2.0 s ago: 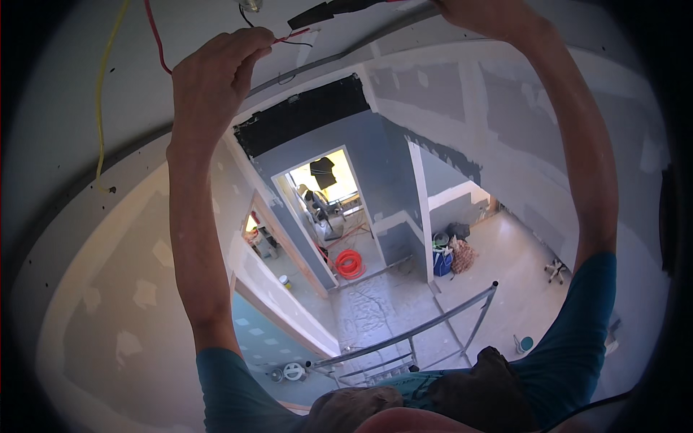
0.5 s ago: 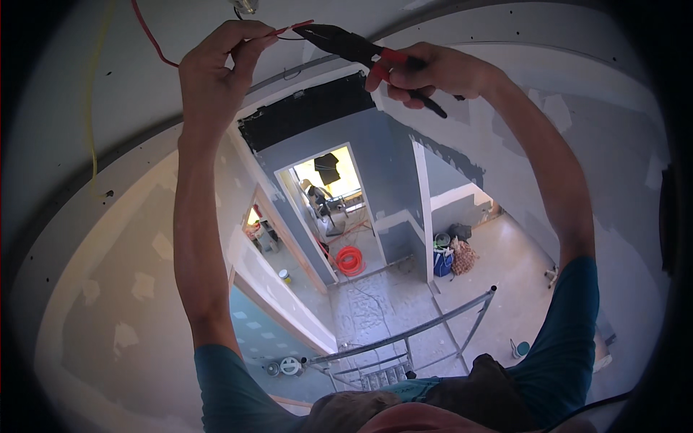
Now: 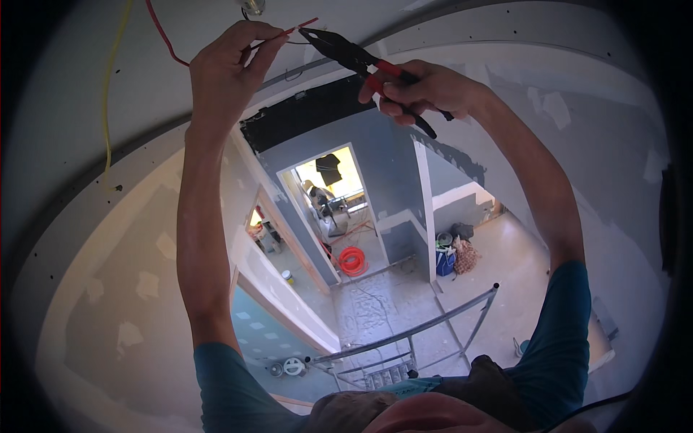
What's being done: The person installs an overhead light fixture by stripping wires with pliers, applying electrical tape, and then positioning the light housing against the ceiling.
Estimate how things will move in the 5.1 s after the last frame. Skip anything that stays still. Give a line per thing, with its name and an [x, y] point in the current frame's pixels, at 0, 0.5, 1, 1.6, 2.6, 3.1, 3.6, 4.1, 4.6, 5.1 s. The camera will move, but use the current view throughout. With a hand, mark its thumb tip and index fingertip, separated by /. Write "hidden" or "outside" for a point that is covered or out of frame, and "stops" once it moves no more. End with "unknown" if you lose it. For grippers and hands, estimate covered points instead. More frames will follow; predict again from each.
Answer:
red and black pliers: [374, 68] [373, 67] [373, 65] [363, 68] [348, 98] [375, 83] [368, 68] [365, 66] [408, 62] [376, 24]
right hand: [382, 94]/[371, 104] [379, 90]/[369, 100] [382, 86]/[369, 95] [373, 92]/[356, 102] [355, 119]/[327, 131] [377, 108]/[380, 92] [376, 93]/[378, 78] [372, 86]/[368, 95] [427, 85]/[412, 54] [419, 29]/outside

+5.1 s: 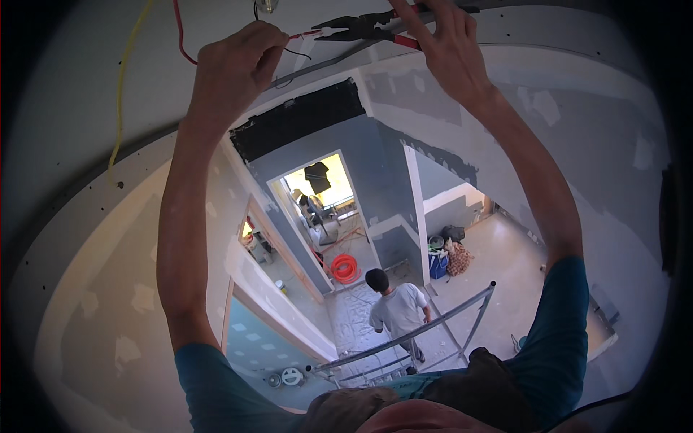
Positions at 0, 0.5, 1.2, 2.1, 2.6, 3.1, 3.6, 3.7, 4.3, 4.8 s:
red and black pliers: [384, 26] [378, 22] [372, 29] [378, 39] [380, 33] [382, 36] [384, 46] [383, 47] [378, 53] [389, 43]
right hand: [424, 32]/outside [410, 25]/outside [401, 33]/[371, 0] [407, 44]/[379, 26] [410, 43]/[384, 19] [403, 48]/[387, 29] [397, 63]/[390, 63] [398, 62]/[391, 64] [397, 73]/[382, 66] [423, 51]/[393, 22]

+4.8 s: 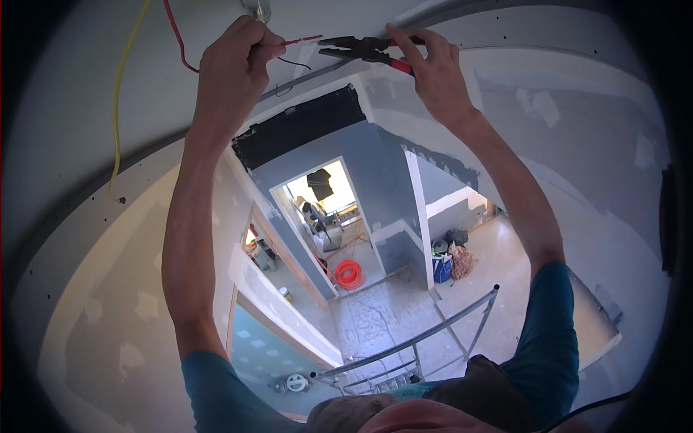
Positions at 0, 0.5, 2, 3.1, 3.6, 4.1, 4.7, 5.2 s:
red and black pliers: [386, 52] [370, 35] [361, 67] [357, 86] [350, 90] [345, 97] [390, 117] [412, 170]
red electrical wire with spliced leads: [194, 70] [192, 70] [197, 71] [202, 71] [205, 69] [205, 66] [208, 80] [206, 91]
left hand: [272, 45]/[275, 44] [273, 46]/[276, 44] [273, 45]/[275, 45] [279, 39]/[276, 38] [275, 46]/[279, 42] [276, 47]/[278, 47] [284, 50]/[280, 42] [280, 73]/[283, 54]
right hand: [420, 59]/[389, 30] [393, 36]/[374, 8] [386, 85]/[366, 58] [356, 113]/[362, 91] [348, 112]/[353, 101] [337, 114]/[341, 133] [384, 138]/[385, 136] [407, 190]/[407, 183]

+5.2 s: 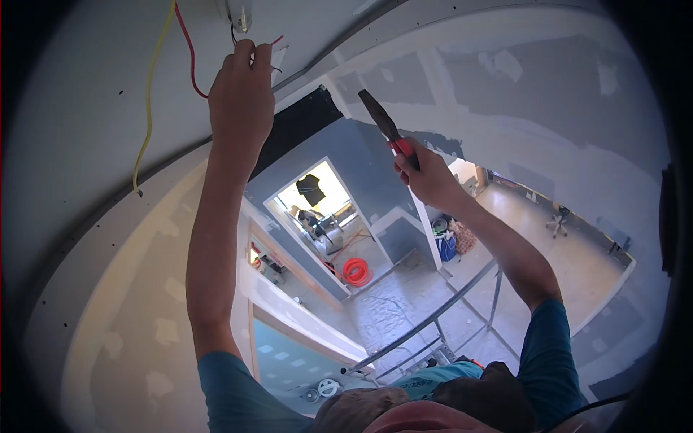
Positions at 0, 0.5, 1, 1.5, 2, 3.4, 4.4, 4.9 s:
red and black pliers: [395, 137] [461, 266] [500, 371] [487, 388] [489, 376] [491, 361] [465, 381] [464, 384]
left hand: [266, 71]/[266, 54] [400, 258]/[392, 248] [458, 376]/[452, 367] [464, 375]/[459, 362] [461, 388]/[464, 379] [457, 383]/[456, 380] [465, 387]/[452, 375] [461, 391]/[466, 381]
right hand: [395, 155]/[394, 151] [454, 281]/[458, 277] [496, 387]/[505, 373] [488, 406]/[492, 389] [476, 389]/[475, 386] [483, 379]/[485, 370] [466, 391]/[469, 387] [469, 394]/[469, 386]

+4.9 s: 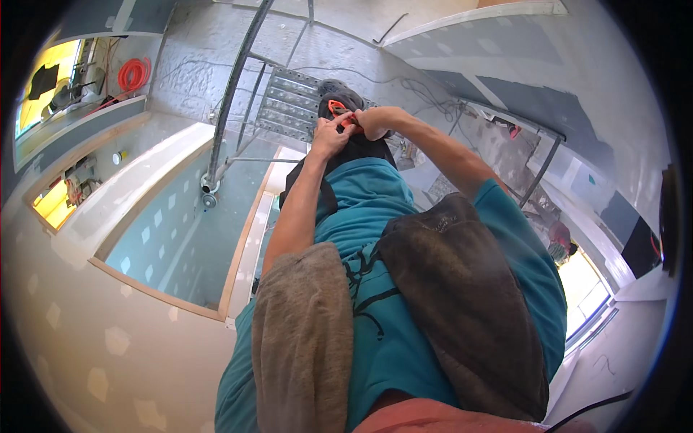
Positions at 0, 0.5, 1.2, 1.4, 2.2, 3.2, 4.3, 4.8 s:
red and black pliers: [353, 119] [354, 119] [346, 117] [348, 117] [340, 103] hidden hidden hidden
left hand: [355, 129]/[351, 113] [354, 127]/[343, 113] [353, 130]/[343, 119] [352, 131]/[341, 118] [349, 121]/[337, 115] [338, 94]/[349, 93] unknown
right hand: [371, 133]/[360, 118] [375, 135]/[356, 118] [353, 130]/[349, 125] [354, 135]/[344, 120] [351, 126]/[346, 110] [356, 93]/[334, 65] unknown

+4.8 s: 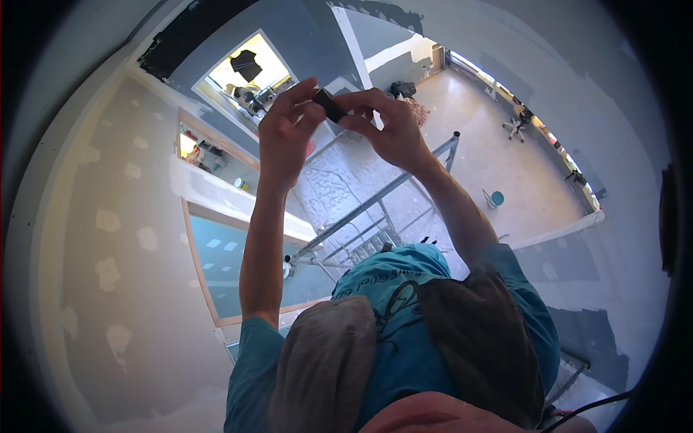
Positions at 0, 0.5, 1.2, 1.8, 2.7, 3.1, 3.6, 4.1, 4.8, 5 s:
roll of black electrical tape: [329, 105] [323, 99] [300, 75] [293, 50] [267, 1] outside outside outside hidden hidden
left hand: [321, 103]/[320, 85] [323, 124]/[319, 107] [287, 98]/[285, 89] [282, 79]/[275, 63] [236, 29]/[235, 17] outside unknown
right hand: [344, 125]/[338, 101] [337, 122]/[333, 102] [316, 98]/[303, 79] [309, 66]/[300, 50] [284, 21]/outside outside unknown

